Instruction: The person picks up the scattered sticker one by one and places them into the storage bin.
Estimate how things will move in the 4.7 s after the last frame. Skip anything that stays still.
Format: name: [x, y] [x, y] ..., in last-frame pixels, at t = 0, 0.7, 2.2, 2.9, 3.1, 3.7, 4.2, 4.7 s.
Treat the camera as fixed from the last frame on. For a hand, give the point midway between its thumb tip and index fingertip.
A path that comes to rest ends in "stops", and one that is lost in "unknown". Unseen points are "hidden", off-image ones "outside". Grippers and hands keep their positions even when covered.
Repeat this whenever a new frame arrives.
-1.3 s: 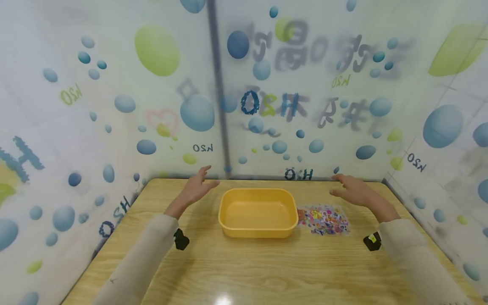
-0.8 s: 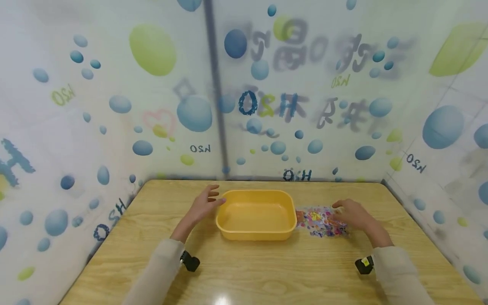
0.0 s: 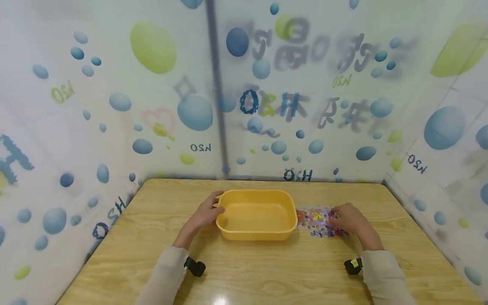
clear sticker sheet with yellow and pink figures: [320, 219] [320, 218] [326, 210] [326, 201] [323, 198] [298, 197] [272, 198] [261, 202]
right hand: [327, 218] [328, 220] [336, 207] [335, 196] [333, 193] [307, 191] [279, 188] [263, 192]

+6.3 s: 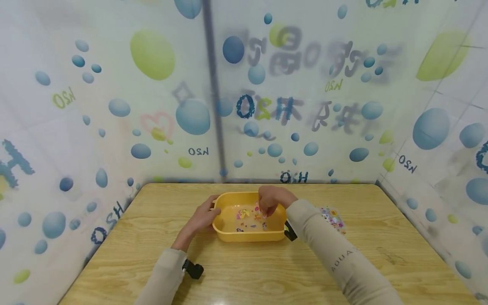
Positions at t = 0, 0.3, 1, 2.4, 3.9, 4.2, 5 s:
right hand: [258, 212] [258, 215] [257, 218] [289, 195] [326, 217] [327, 219] [328, 222]

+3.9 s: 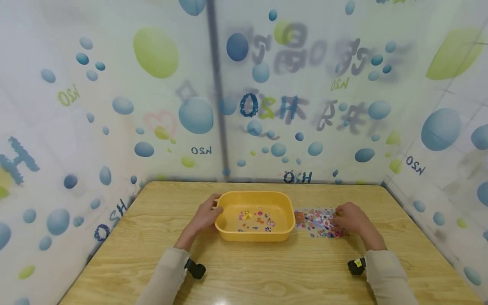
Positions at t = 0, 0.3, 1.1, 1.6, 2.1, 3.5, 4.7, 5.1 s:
clear sticker sheet with small colorful stickers: [321, 222] [321, 222] [321, 222] [321, 221] [320, 219] [322, 208] [279, 205] [264, 208]
right hand: [330, 219] [331, 220] [331, 223] [329, 218] [330, 218] [331, 201] [284, 192] [267, 194]

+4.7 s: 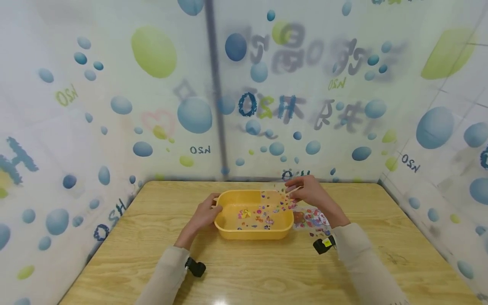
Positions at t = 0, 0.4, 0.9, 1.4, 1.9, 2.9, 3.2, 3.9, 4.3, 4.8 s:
clear sticker sheet with small colorful stickers: [278, 203] [263, 207] [257, 212] [253, 216] stops
right hand: [283, 191] [266, 193] [258, 198] [253, 202] [258, 206] [263, 213] [264, 211] [285, 195] [308, 203] [323, 212]

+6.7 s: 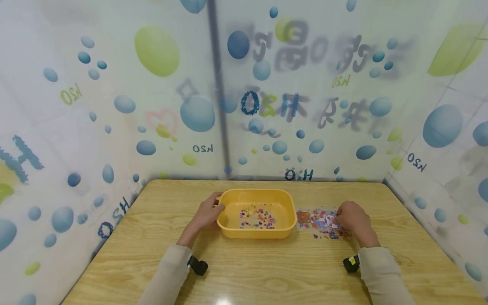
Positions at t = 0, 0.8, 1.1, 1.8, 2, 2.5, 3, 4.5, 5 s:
sticker sheet with brown bear and white bunny: [317, 219] [318, 219] [318, 219] [321, 216] [323, 214] [328, 202] [327, 194] [273, 194] [258, 202]
right hand: [335, 221] [335, 217] [333, 219] [340, 210] [342, 207] [347, 198] [350, 191] [289, 183] [269, 189]

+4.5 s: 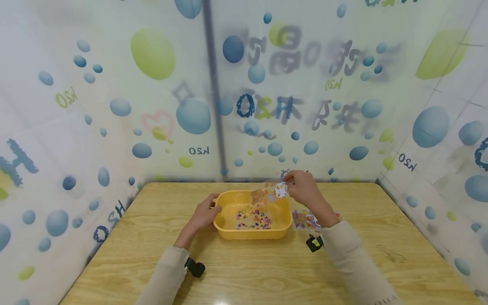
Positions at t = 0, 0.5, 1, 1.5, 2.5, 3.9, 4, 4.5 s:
sticker sheet with brown bear and white bunny: [269, 194] [254, 202] [243, 205] [243, 212] [248, 216] stops
right hand: [284, 184] [265, 190] [252, 191] [251, 197] [265, 203] [265, 210] [265, 210] [268, 215]

